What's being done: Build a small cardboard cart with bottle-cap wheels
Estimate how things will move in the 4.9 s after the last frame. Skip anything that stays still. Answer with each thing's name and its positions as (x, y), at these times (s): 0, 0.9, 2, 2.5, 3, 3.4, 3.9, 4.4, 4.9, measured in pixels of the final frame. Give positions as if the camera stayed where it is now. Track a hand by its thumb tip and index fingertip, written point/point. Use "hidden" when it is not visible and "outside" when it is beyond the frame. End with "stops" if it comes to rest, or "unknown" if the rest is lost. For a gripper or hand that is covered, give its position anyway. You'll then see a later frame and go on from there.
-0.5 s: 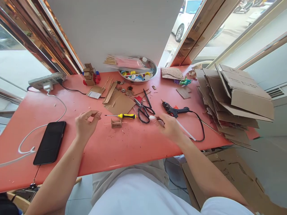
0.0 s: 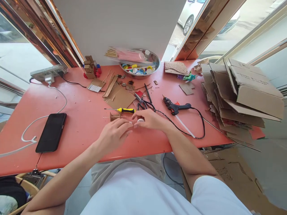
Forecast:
black-handled scissors: (143, 103) (144, 104) (130, 93) (132, 92) (126, 107) (123, 109) (121, 110) (121, 109) (121, 106)
white bottle cap: (141, 121) hidden (123, 104) (123, 104) (104, 94) (102, 95) (102, 96) (103, 96) (110, 96)
left hand: (129, 127)/(132, 127) (137, 120)/(142, 119) (128, 108)/(130, 98) (122, 104)/(128, 100) (99, 88)/(110, 93) (98, 88)/(106, 97) (98, 91)/(105, 96) (102, 91)/(105, 93) (105, 93)/(111, 93)
right hand: (133, 125)/(130, 123) (146, 112)/(143, 105) (122, 99)/(124, 105) (123, 101)/(126, 108) (126, 112)/(128, 111) (122, 114)/(125, 115) (122, 115)/(125, 117) (122, 116)/(124, 119) (117, 116)/(125, 117)

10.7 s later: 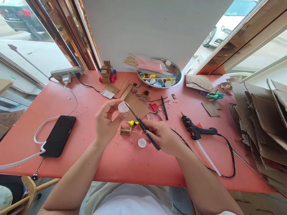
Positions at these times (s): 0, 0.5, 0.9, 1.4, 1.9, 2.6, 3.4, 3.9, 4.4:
black-handled scissors: (143, 127) (138, 127) (138, 125) (138, 123) (136, 127) (137, 128) (141, 121) (139, 120) (137, 122)
left hand: (132, 112)/(122, 101) (119, 108)/(122, 103) (120, 107)/(123, 106) (121, 106)/(125, 103) (120, 110)/(125, 103) (120, 109)/(118, 103) (123, 109)/(124, 101) (120, 106)/(122, 101) (121, 109)/(121, 103)
right hand: (134, 129)/(141, 136) (137, 133)/(136, 135) (136, 130)/(137, 130) (135, 126)/(137, 129) (132, 131)/(134, 134) (129, 133)/(132, 135) (141, 124)/(141, 121) (138, 125)/(139, 120) (137, 126)/(137, 126)

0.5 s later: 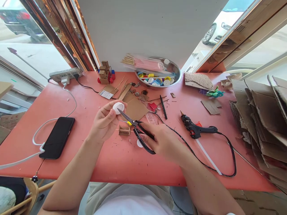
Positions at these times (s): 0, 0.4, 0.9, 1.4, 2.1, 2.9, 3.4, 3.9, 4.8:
black-handled scissors: (137, 127) (137, 125) (137, 123) (135, 127) (136, 128) (140, 121) (138, 120) (136, 122) (140, 118)
left hand: (116, 108)/(120, 103) (118, 107)/(121, 106) (118, 106)/(123, 103) (117, 111)/(122, 103) (117, 109)/(116, 103) (120, 110)/(122, 101) (117, 106)/(120, 101) (118, 109)/(119, 103) (113, 102)/(119, 104)
right hand: (136, 133)/(135, 135) (135, 130)/(136, 130) (134, 126)/(136, 129) (130, 131)/(133, 134) (128, 133)/(131, 135) (140, 124)/(140, 121) (136, 125)/(138, 120) (136, 126)/(136, 126) (140, 123)/(137, 118)

